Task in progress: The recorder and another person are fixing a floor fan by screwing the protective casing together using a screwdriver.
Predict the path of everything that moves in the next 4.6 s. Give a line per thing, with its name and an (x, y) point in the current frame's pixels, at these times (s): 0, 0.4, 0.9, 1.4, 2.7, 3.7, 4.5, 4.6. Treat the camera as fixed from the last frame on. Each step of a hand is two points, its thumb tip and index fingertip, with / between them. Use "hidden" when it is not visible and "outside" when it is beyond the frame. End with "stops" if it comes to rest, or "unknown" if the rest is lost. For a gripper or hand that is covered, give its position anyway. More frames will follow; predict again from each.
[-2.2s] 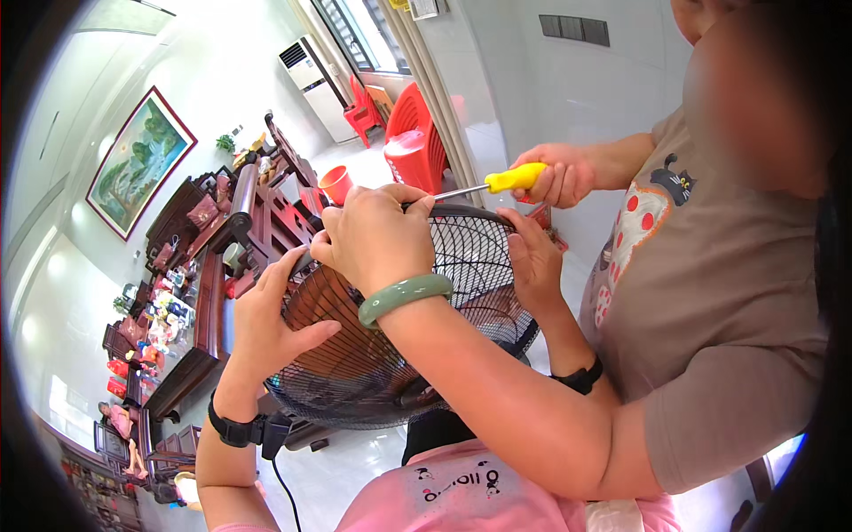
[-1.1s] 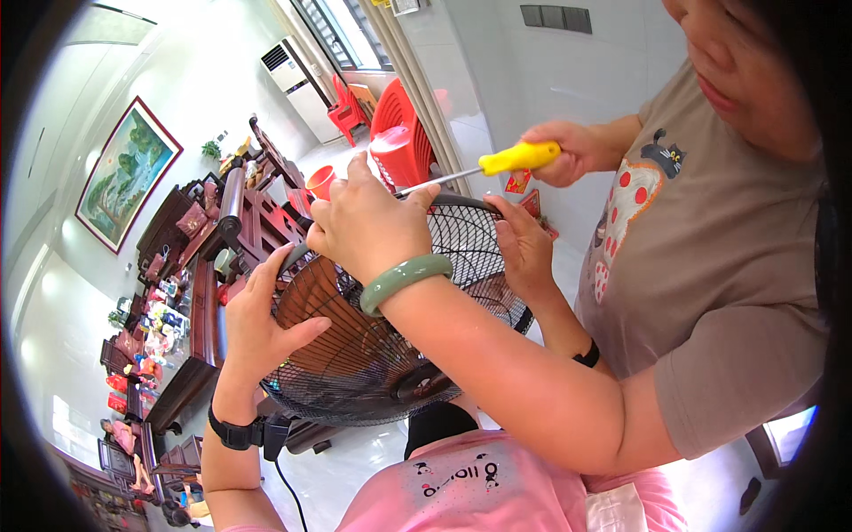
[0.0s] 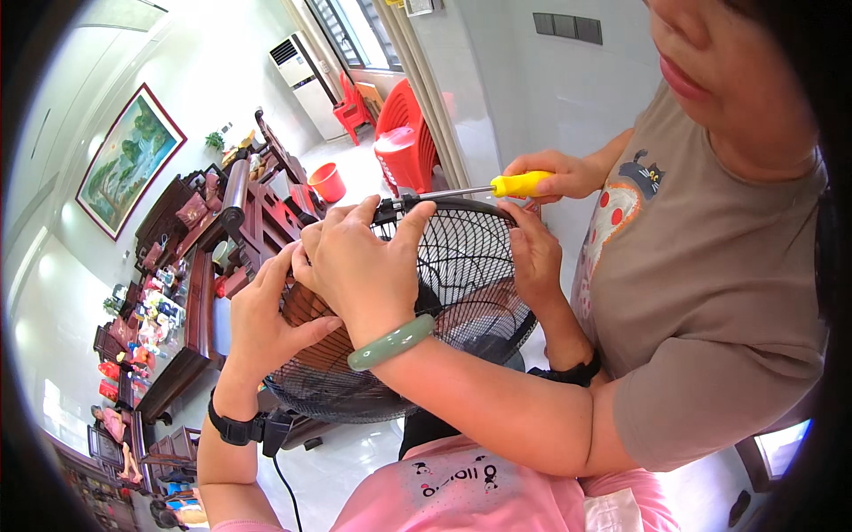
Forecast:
left hand: (342, 320)/(297, 240) (338, 317)/(295, 240) (353, 308)/(316, 229) (353, 308)/(315, 232) (348, 314)/(310, 235) (350, 311)/(314, 237) (345, 314)/(307, 247) (345, 314)/(306, 247)
right hand: (343, 236)/(357, 215) (306, 241)/(333, 229) (327, 235)/(352, 220) (327, 236)/(347, 221) (358, 251)/(378, 217) (389, 234)/(355, 216) (314, 251)/(323, 252) (316, 254)/(323, 255)

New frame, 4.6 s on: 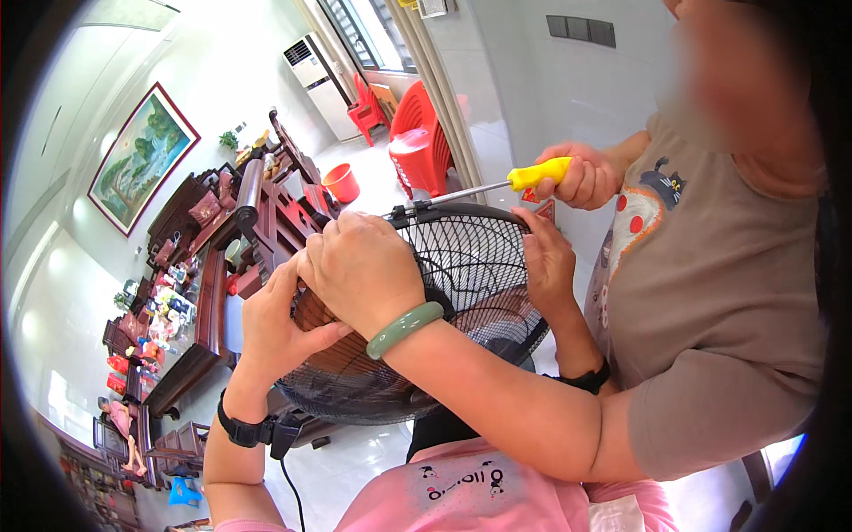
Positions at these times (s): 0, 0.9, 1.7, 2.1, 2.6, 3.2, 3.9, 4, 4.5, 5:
left hand: (352, 325)/(312, 255) (355, 310)/(314, 231) (356, 318)/(317, 242) stops
right hand: (322, 262)/(330, 263) (333, 238)/(336, 235) (350, 242)/(378, 202) (364, 246)/(367, 215) (370, 264)/(357, 217) (420, 239)/(393, 210) (393, 272)/(363, 229) (394, 274)/(359, 234) (431, 209)/(401, 175) (446, 190)/(450, 194)

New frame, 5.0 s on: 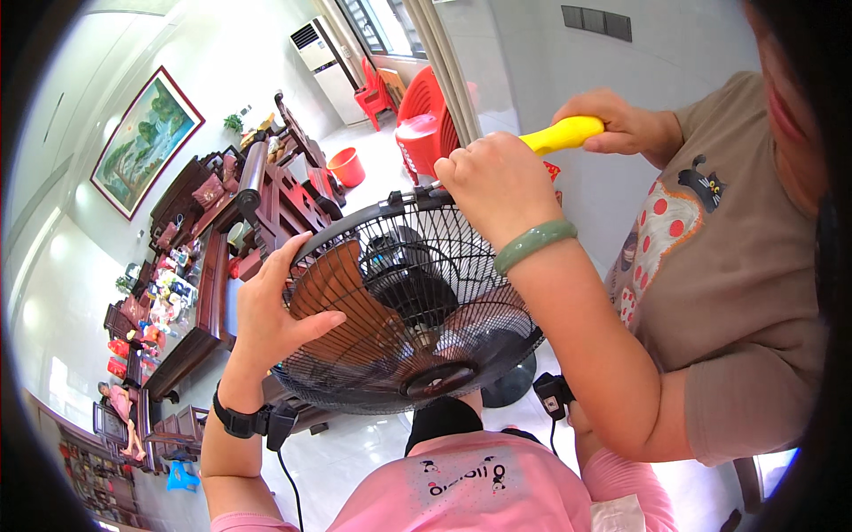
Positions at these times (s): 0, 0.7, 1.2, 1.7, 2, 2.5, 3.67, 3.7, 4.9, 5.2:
black wire fan casing: (410, 302) (407, 303) (408, 300) (406, 295) (405, 292) (405, 293) (420, 305) (419, 304) (432, 312) (423, 309)
left hand: (346, 318)/(305, 233) (344, 318)/(300, 236) (347, 315)/(302, 230) (345, 312)/(302, 226) (345, 308)/(303, 222) (342, 310)/(300, 228) (357, 318)/(315, 233) (357, 319)/(315, 233) (360, 329)/(306, 236) (356, 328)/(299, 234)
right hand: (460, 177)/(464, 181) (325, 255)/(325, 238) (378, 250)/(352, 205) (370, 246)/(342, 206) (361, 221)/(354, 200) (369, 228)/(347, 212) (382, 232)/(365, 212) (378, 228)/(363, 202) (339, 232)/(360, 228) (337, 244)/(363, 222)

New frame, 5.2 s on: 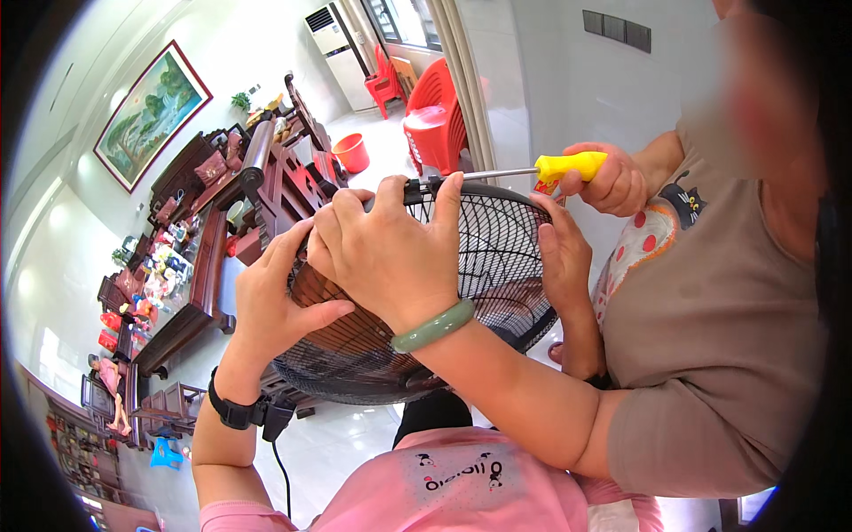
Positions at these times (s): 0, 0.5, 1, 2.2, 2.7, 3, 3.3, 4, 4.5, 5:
black wire fan casing: (415, 294) (407, 295) (407, 295) (417, 301) (412, 310) (404, 314) (399, 316) (404, 309) (412, 306) (383, 302)
left hand: (355, 306)/(309, 219) (348, 309)/(306, 221) (352, 309)/(308, 221) (365, 314)/(320, 223) (364, 323)/(318, 234) (355, 327)/(307, 242) (356, 327)/(312, 244) (353, 329)/(305, 243) (355, 321)/(315, 242) (333, 316)/(294, 244)
right hand: (342, 230)/(368, 212) (318, 233)/(348, 216) (324, 232)/(350, 213) (427, 235)/(392, 203) (428, 247)/(394, 237) (426, 244)/(387, 239) (414, 251)/(386, 243) (405, 257)/(384, 238) (479, 204)/(455, 173) (321, 268)/(309, 226)

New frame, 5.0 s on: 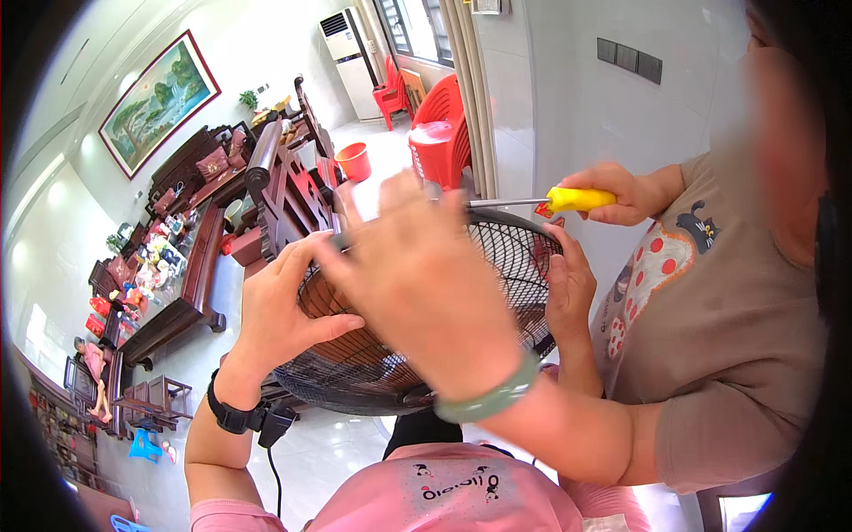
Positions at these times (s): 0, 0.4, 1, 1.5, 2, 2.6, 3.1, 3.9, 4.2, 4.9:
black wire fan casing: (419, 310) (437, 300) (439, 300) (438, 297) (444, 295) (441, 292) (441, 294) (440, 306) stops
left hand: (359, 318)/(324, 234) (366, 302)/(344, 222) (373, 306)/(346, 220) (378, 301)/(351, 211) (386, 303)/(356, 207) (384, 304)/(351, 204) (383, 304)/(352, 207) (379, 315)/(346, 220) stops
right hand: (356, 266)/(349, 216) (367, 228)/(375, 225) (420, 182)/(426, 197) (411, 187)/(417, 199) (434, 179)/(447, 167) (426, 221)/(441, 200) (434, 209)/(418, 181) (364, 223)/(376, 238) stops

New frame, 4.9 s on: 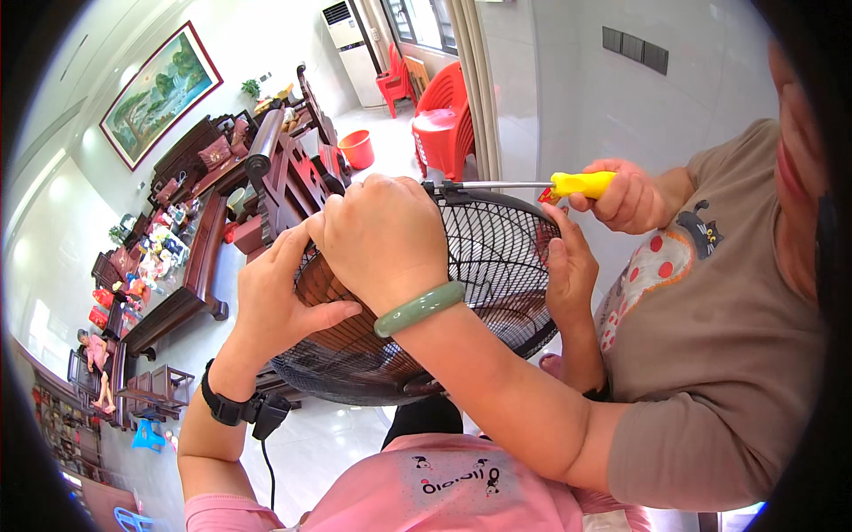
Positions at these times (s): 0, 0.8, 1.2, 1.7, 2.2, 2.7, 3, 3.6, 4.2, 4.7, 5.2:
black wire fan casing: (417, 297) (405, 291) (411, 298) (413, 305) (414, 302) (419, 298) (415, 296) (416, 294) (398, 292) (386, 293) (399, 291)
left hand: (359, 309)/(320, 222) (348, 305)/(311, 217) (350, 307)/(315, 223) (345, 312)/(307, 226) (349, 311)/(311, 221) (351, 305)/(319, 217) (353, 303)/(321, 219) (354, 302)/(321, 215) (344, 299)/(307, 215) (328, 298)/(294, 223) (338, 292)/(304, 212)
right hand: (339, 224)/(350, 235) (388, 215)/(384, 192) (542, 243)/(536, 215) (305, 227)/(328, 250) (320, 230)/(339, 251) (322, 219)/(342, 242) (336, 202)/(371, 204) (498, 190)/(507, 178) (571, 174)/(548, 146) (519, 229)/(518, 200) (327, 213)/(351, 211)

